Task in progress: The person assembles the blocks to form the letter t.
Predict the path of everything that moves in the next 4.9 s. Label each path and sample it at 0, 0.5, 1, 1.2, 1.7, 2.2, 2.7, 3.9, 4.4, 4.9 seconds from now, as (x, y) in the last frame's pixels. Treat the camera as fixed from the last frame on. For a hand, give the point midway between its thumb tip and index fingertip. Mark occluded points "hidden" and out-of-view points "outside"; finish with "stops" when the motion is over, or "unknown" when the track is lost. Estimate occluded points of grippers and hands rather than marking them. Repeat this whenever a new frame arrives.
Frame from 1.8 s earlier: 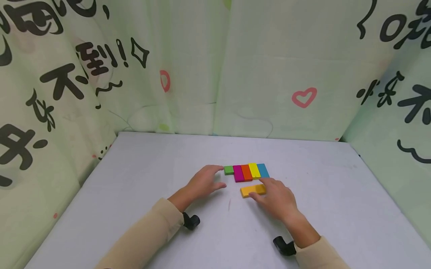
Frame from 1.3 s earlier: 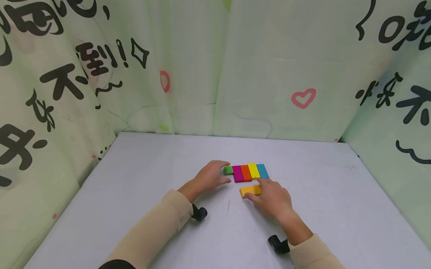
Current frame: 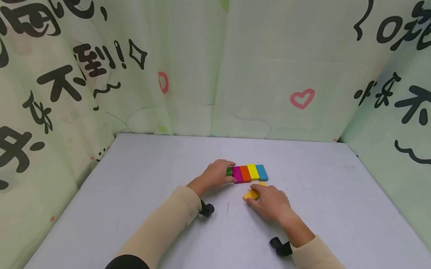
long orange-yellow block: (254, 192) (261, 192) (261, 196) (262, 197) (262, 197) (262, 199) (264, 204) (264, 206) (266, 209) (266, 213)
magenta block: (237, 175) (237, 175) (237, 175) (238, 175) (238, 176) (239, 181) (240, 186) (240, 189) (241, 190) (242, 192)
left hand: (241, 172) (241, 172) (242, 173) (242, 174) (243, 175) (244, 181) (245, 185) stops
right hand: (254, 194) (257, 196) (262, 196) (262, 196) (262, 198) (262, 200) (264, 203) (267, 207) (269, 211) (270, 214)

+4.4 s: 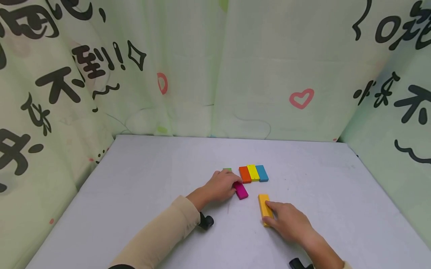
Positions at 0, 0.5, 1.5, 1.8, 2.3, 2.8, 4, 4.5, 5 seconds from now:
long orange-yellow block: (266, 210) (267, 213) (266, 219) (266, 219) (267, 219) (266, 220) (265, 223) stops
magenta block: (241, 191) (242, 193) (245, 196) (247, 196) (247, 197) (249, 198) (250, 202) stops
left hand: (244, 186) (243, 187) (245, 194) (246, 195) (246, 196) (249, 197) (250, 201) stops
right hand: (269, 211) (270, 215) (270, 220) (270, 219) (270, 218) (269, 219) stops

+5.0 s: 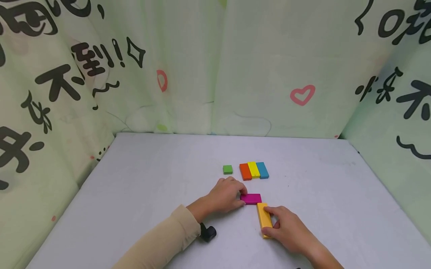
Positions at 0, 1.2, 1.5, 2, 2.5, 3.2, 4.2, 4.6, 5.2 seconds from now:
left hand: (250, 199) (254, 201) (256, 203) (260, 204) (263, 205) stops
right hand: (267, 218) (268, 217) (272, 213) (281, 194) (278, 177) (270, 171) (274, 172) stops

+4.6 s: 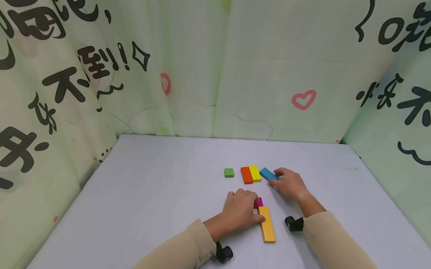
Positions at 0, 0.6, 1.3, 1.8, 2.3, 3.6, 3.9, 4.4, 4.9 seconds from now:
blue block: (269, 176) (270, 178) (272, 183) (273, 187) (272, 193) (271, 202) stops
right hand: (276, 176) (277, 177) (280, 182) (281, 185) (280, 191) (278, 200) stops

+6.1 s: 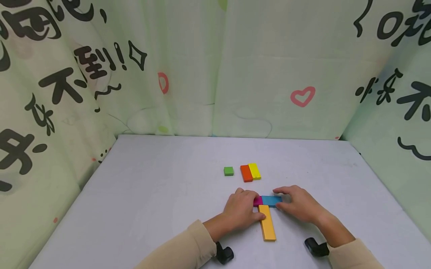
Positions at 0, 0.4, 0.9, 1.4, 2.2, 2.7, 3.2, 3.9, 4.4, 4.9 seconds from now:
red-orange block: (246, 173) (246, 173) (246, 173) (246, 173) (246, 173) (246, 173) (251, 173) (255, 176) (257, 179) (259, 182)
short bright yellow block: (255, 171) (255, 171) (255, 171) (255, 171) (255, 171) (255, 171) (258, 171) (262, 172) stops
left hand: (267, 207) (265, 205) (257, 205) (255, 198) (249, 172) (249, 171) (253, 173) (258, 175) (260, 178) (261, 181)
right hand: (277, 198) (275, 198) (270, 203) stops

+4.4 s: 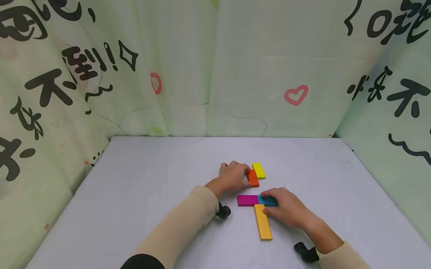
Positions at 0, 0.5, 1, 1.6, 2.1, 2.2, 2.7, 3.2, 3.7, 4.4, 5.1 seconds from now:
red-orange block: (253, 178) (254, 181) (255, 182) (255, 184) stops
left hand: (255, 177) (257, 180) (258, 181) stops

